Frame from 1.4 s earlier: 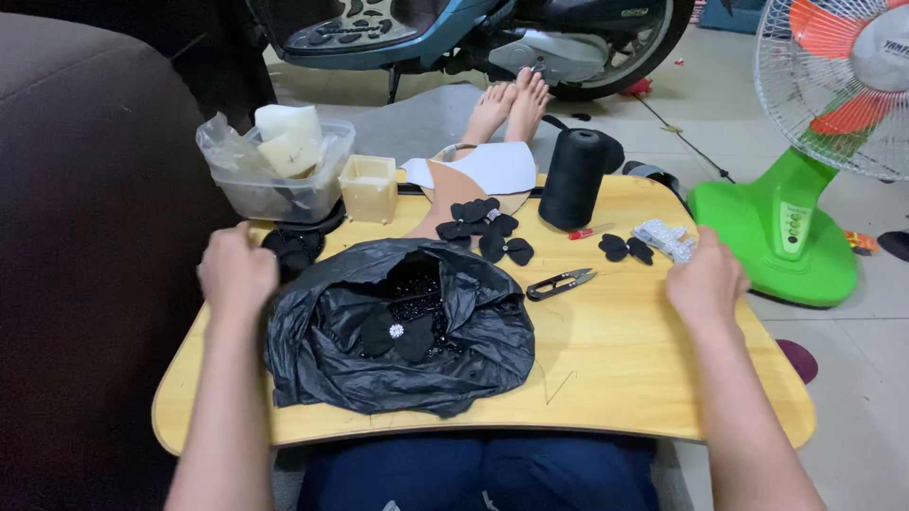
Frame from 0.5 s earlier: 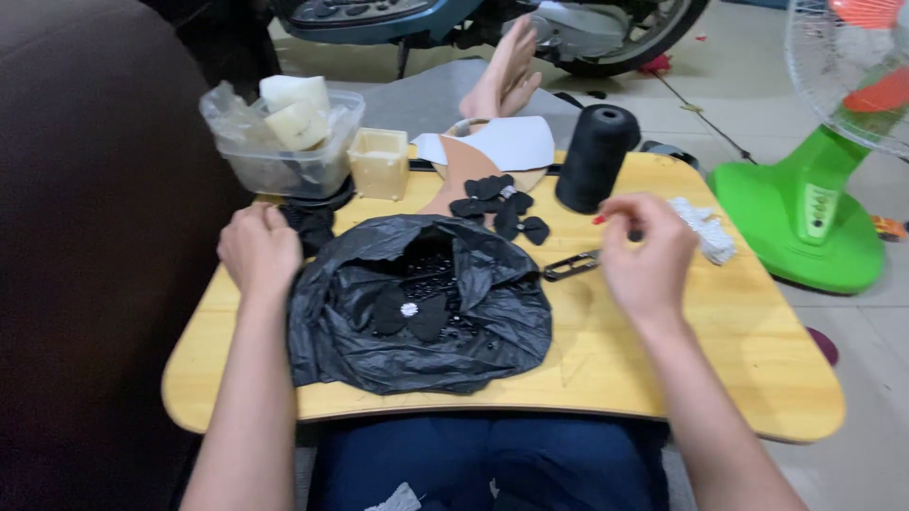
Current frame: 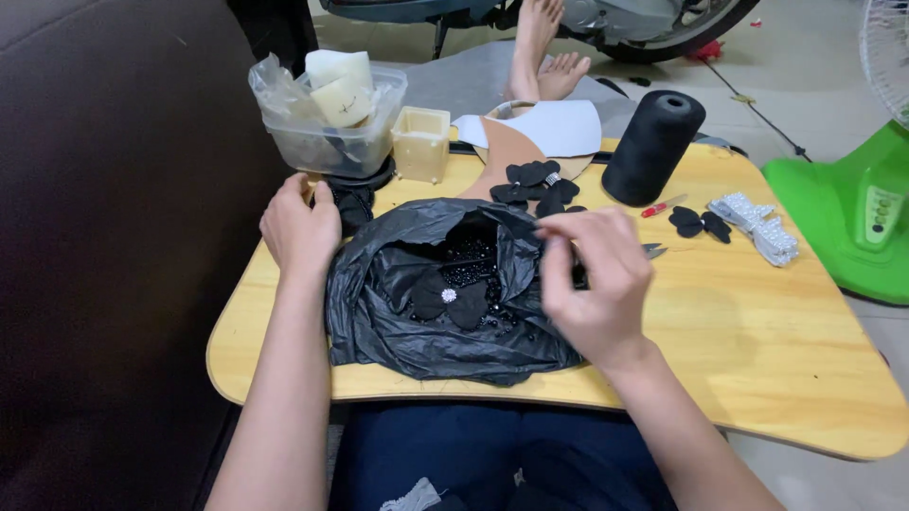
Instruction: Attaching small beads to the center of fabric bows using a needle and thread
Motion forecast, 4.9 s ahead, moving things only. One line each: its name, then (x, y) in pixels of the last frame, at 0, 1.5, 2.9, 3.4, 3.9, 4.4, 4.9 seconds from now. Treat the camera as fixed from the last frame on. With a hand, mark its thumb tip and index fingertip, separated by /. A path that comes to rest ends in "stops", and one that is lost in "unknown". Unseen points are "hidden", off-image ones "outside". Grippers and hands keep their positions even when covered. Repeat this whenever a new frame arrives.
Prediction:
black plastic bag of beads: (443, 291) (483, 219) stops
black fabric bow with rhinestone: (449, 297) (449, 297) (489, 234) (483, 232) (486, 236) (479, 246) (474, 243)
left hand: (322, 185)/(307, 180) (457, 188)/(468, 185) (495, 221)/(496, 216) (493, 221)/(494, 210) (485, 225)/(486, 215) (483, 228)/(484, 221) (483, 229)/(486, 223)
right hand: (558, 227)/(532, 228) (532, 179)/(524, 169) (509, 204)/(505, 208) (517, 192)/(507, 202) (501, 210)/(510, 228) (488, 217)/(497, 238) (498, 210)/(506, 229)

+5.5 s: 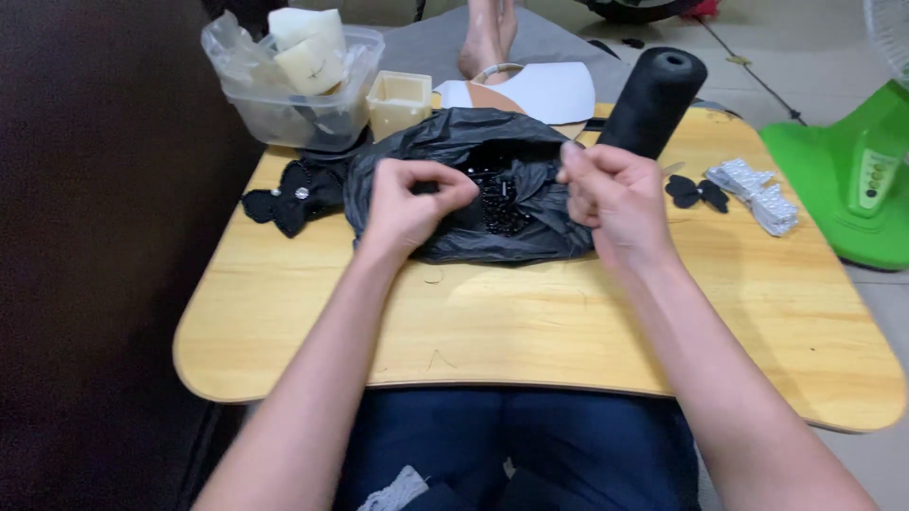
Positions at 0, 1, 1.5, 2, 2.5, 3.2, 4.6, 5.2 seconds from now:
black fabric bow with rhinestone: (457, 213) (370, 245) (366, 254) (373, 262) (379, 260) (466, 242) (488, 249) (489, 253)
sewing needle with thread: hidden hidden hidden hidden (508, 207) (492, 225) (506, 227) (505, 224)
left hand: (473, 195)/(472, 188) (390, 236)/(386, 226) (363, 205)/(382, 214) (371, 232)/(370, 233) (412, 271)/(391, 255) (498, 243)/(484, 209) (487, 243)/(496, 236) (499, 239)/(501, 239)
right hand: (569, 144)/(563, 172) (621, 132)/(595, 167) (569, 156)/(565, 179) (546, 173)/(541, 183) (515, 202)/(508, 219) (495, 208)/(490, 231) (504, 208)/(507, 233) (505, 211)/(506, 231)

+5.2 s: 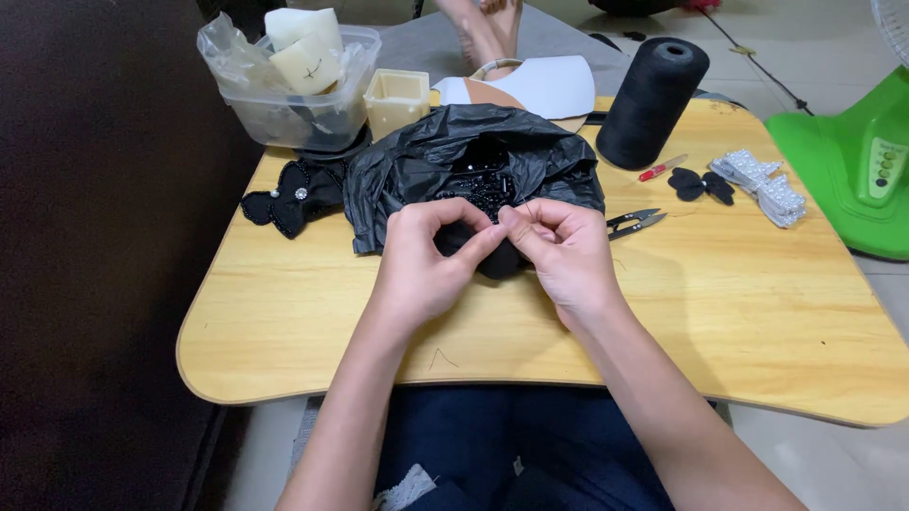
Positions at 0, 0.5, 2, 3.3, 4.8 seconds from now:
black fabric bow with rhinestone: (483, 251) (484, 251) (351, 271) stops
sewing needle with thread: (500, 223) (499, 226) (465, 227) (484, 189) hidden
left hand: (493, 237)/(496, 237) (491, 243)/(489, 242) (450, 249)/(450, 252) (467, 217)/(478, 191) (473, 260)/(469, 260)
right hand: (500, 210)/(501, 230) (499, 212)/(499, 227) (485, 236)/(477, 235) (502, 202)/(497, 204) (536, 193)/(529, 200)

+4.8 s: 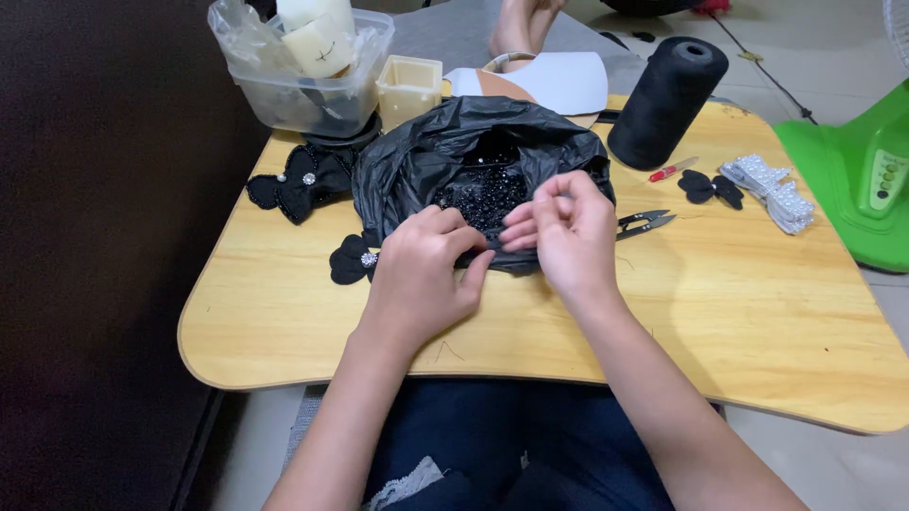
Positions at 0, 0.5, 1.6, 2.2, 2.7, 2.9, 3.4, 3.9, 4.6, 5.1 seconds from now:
sewing needle with thread: hidden (535, 194) (496, 236) (497, 235) (506, 215) (502, 220) (503, 231) (500, 232) (502, 219) (493, 234)
left hand: (484, 253)/(480, 253) (495, 217)/(487, 219) (458, 233)/(451, 236) (489, 245)/(478, 241) (468, 225)/(461, 231) (464, 223)/(459, 227) (465, 222)/(463, 227) (465, 224)/(463, 227) (456, 227)/(458, 228) (458, 228)/(460, 229)
right hand: (549, 189)/(541, 196) (544, 200)/(538, 198) (511, 244)/(506, 240) (512, 243)/(503, 238) (519, 223)/(504, 208) (517, 232)/(510, 228) (515, 239)/(510, 240) (511, 239)/(507, 235) (512, 228)/(508, 228) (502, 237)/(500, 237)

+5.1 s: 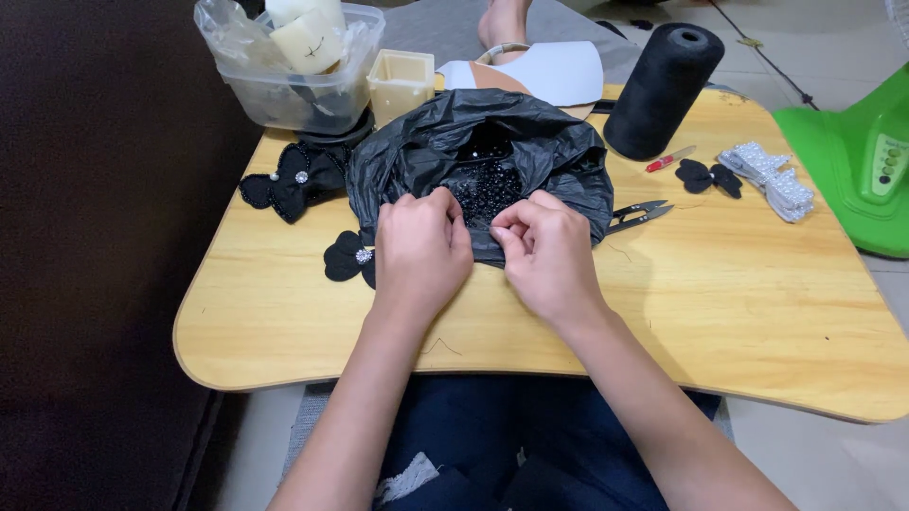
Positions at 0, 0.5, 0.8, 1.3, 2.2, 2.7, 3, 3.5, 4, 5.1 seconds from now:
sewing needle with thread: (487, 230) (488, 228) (485, 226) (495, 214) (495, 226) (491, 225) (487, 223) (495, 220) (489, 221) (506, 203)
left hand: (452, 225)/(454, 226) (452, 226)/(452, 226) (453, 225)/(453, 226) (452, 225)/(452, 220) (453, 224)/(451, 220) (453, 224)/(453, 221) (454, 225)/(454, 222) (452, 225)/(452, 224) (457, 225)/(455, 225) (470, 201)/(476, 211)
right hand: (497, 233)/(494, 233) (499, 231)/(494, 230) (499, 232)/(493, 228) (507, 225)/(505, 226) (509, 233)/(502, 233) (504, 233)/(498, 233) (497, 231)/(479, 224) (506, 227)/(499, 229) (504, 231)/(482, 221) (514, 207)/(502, 207)

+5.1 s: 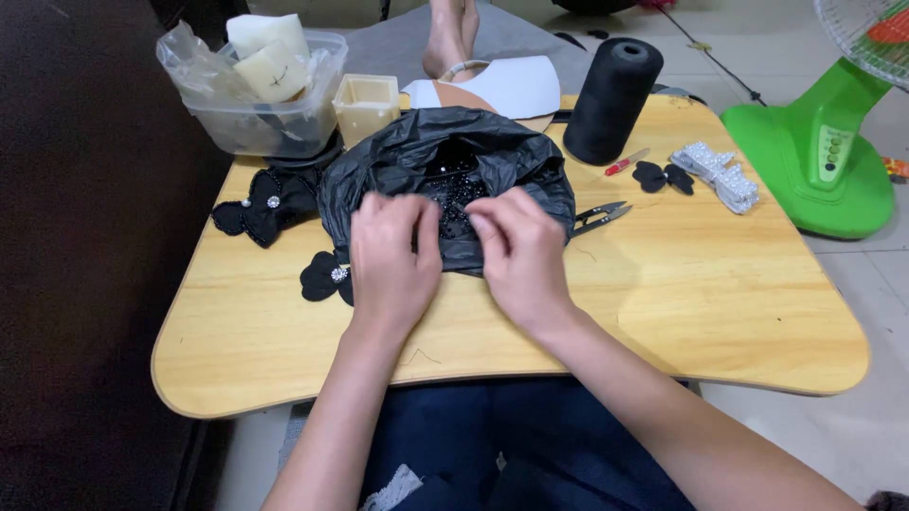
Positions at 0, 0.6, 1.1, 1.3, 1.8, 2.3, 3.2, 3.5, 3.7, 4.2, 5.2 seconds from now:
black fabric bow with rhinestone: (335, 275) (335, 275) (335, 275) (335, 275) (335, 275) (319, 269) (451, 245) (442, 253) (439, 253) (453, 244) (433, 252)
sewing needle with thread: (466, 212) (476, 199) (495, 196) hidden hidden hidden hidden hidden (466, 206) (455, 232) (456, 237)
left hand: (433, 212)/(439, 221) (467, 174)/(509, 191) (483, 199)/(477, 232) (470, 220)/(471, 238) (456, 240)/(447, 259) (337, 266)/(334, 285) (456, 242)/(454, 255) (447, 251)/(448, 267) (450, 249)/(451, 267) (441, 246)/(443, 241) (436, 248)/(440, 241)
right hand: (474, 215)/(463, 216) (477, 199)/(475, 195) (509, 191)/(486, 204) (487, 196)/(481, 212) (506, 178)/(502, 202) (538, 126)/(539, 158) (453, 213)/(438, 255) (465, 221)/(477, 267) (470, 204)/(482, 249) (470, 230)/(465, 246) (469, 236)/(468, 237)

